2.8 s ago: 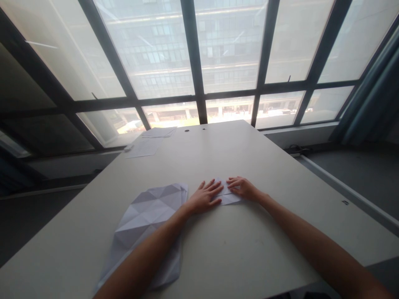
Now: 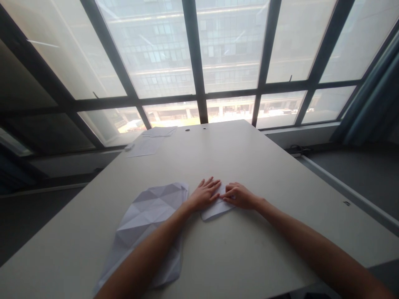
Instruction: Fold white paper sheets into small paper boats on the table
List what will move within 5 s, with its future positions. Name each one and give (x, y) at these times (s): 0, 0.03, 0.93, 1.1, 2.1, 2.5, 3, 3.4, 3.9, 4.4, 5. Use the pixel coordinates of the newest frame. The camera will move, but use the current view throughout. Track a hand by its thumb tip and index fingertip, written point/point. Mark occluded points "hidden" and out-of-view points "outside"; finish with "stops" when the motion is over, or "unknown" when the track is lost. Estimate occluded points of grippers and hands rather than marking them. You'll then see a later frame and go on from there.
small folded white paper: (219, 203) (219, 203) (218, 202) (218, 202) (226, 188) (225, 188) (225, 188) (225, 189) (227, 191) (227, 188) (226, 187)
left hand: (219, 195)/(223, 183) (219, 195)/(222, 183) (215, 190)/(220, 185) (217, 192)/(223, 187) (221, 200)/(222, 183) (222, 201)/(222, 182) (221, 197)/(227, 188) (216, 188)/(220, 179) (219, 195)/(230, 189) (223, 199)/(226, 185) (215, 189)/(216, 180)
right hand: (224, 200)/(223, 201) (224, 200)/(223, 201) (224, 199)/(222, 201) (224, 199)/(222, 201) (232, 187)/(229, 187) (233, 189)/(228, 188) (231, 200)/(224, 189) (236, 184)/(235, 186) (234, 187)/(229, 188) (235, 184)/(230, 184) (239, 182)/(236, 180)

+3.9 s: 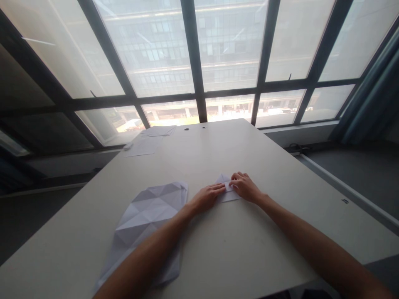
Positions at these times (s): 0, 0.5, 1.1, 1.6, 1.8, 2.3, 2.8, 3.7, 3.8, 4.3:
small folded white paper: (226, 189) (226, 187) (225, 186) (224, 186) (224, 186) (224, 185) (224, 183) (222, 176) stops
left hand: (218, 194)/(230, 188) (222, 198)/(225, 184) (214, 188)/(216, 179) (213, 187)/(215, 180) (213, 187)/(215, 180) (213, 188)/(215, 179) (212, 182)/(215, 181) (212, 181)/(210, 172) (212, 181)/(210, 172) (209, 177)/(209, 177)
right hand: (233, 186)/(229, 187) (234, 183)/(230, 182) (239, 181)/(235, 179) (234, 187)/(234, 180) (234, 187)/(233, 179) (234, 186)/(235, 179) (236, 178)/(235, 176) (236, 176)/(235, 170) (235, 178)/(234, 170) (236, 173)/(237, 173)

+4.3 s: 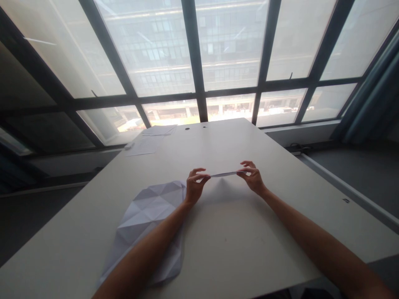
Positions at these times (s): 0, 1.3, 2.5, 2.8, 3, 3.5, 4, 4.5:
small folded white paper: (223, 174) (225, 187) stops
left hand: (210, 176)/(210, 176) (216, 188)/(223, 182) (216, 188)/(211, 178) (211, 183)/(208, 178) (210, 183)/(212, 181) (216, 186)/(221, 183) stops
right hand: (237, 172)/(237, 172) (236, 179)/(237, 175) (233, 185)/(233, 175) stops

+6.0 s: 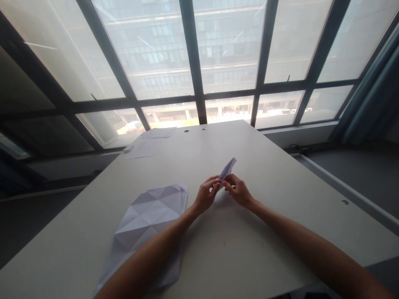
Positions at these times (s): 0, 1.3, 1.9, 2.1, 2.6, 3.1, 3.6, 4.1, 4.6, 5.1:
small folded white paper: (226, 173) (222, 188) (223, 182) (223, 182) (219, 191) (216, 190) (225, 183) (226, 190) stops
left hand: (220, 184)/(224, 182) (216, 183)/(217, 180) (209, 179)/(216, 176) (215, 181)/(216, 178) (213, 178)/(215, 181) (212, 177)/(213, 184) (211, 184)/(219, 179) (219, 196)/(229, 193) (216, 200)/(231, 196) (219, 203)/(231, 196)
right hand: (224, 182)/(224, 182) (226, 184)/(227, 183) (236, 182)/(226, 176) (235, 182)/(226, 176) (231, 183)/(223, 177) (227, 184)/(223, 176) (230, 182)/(230, 174) (229, 190)/(223, 188) (233, 191)/(232, 192) (230, 191)/(230, 192)

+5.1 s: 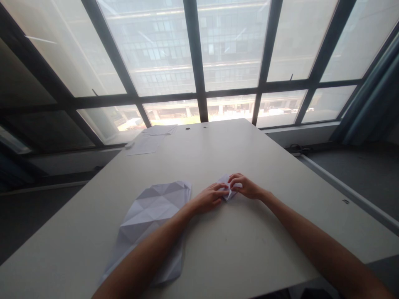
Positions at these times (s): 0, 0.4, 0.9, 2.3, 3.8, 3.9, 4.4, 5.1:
left hand: (219, 200)/(232, 194) (218, 192)/(226, 187) (220, 201)/(232, 196) (223, 195)/(226, 196) (224, 190)/(222, 178) (221, 185)/(216, 176) (223, 193)/(223, 195) (224, 198)/(226, 194)
right hand: (231, 189)/(231, 190) (227, 189)/(227, 190) (230, 188)/(224, 183) (234, 185)/(227, 185) (230, 183)/(230, 182) (232, 180)/(231, 174) (232, 180)/(229, 174) (229, 187)/(227, 189)

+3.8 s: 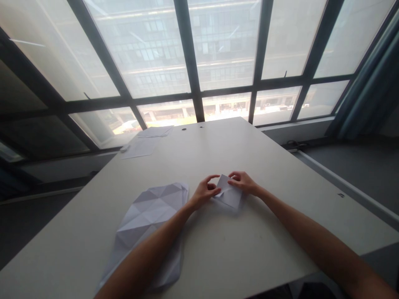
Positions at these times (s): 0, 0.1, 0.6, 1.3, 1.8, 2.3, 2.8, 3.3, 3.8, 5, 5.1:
small folded white paper: (228, 192) (225, 184) (225, 185) (223, 189) (223, 190) (222, 190) (222, 189) stops
left hand: (222, 189)/(220, 178) (219, 184)/(214, 176) (221, 193)/(222, 194) (223, 198)/(225, 193) (222, 196)/(222, 192) (220, 196)/(220, 191) (221, 199)/(218, 192) (220, 200)/(216, 195) (221, 199)/(221, 195) (224, 205)/(230, 189) (223, 204)/(229, 188)
right hand: (228, 182)/(229, 181) (230, 179)/(229, 173) (230, 179)/(227, 173) (228, 186)/(226, 188) (227, 187)/(225, 187) (225, 192)/(224, 188) (222, 198)/(223, 187) (222, 196)/(221, 185) (223, 194)/(222, 182) (228, 183)/(226, 181) (228, 183)/(226, 181)

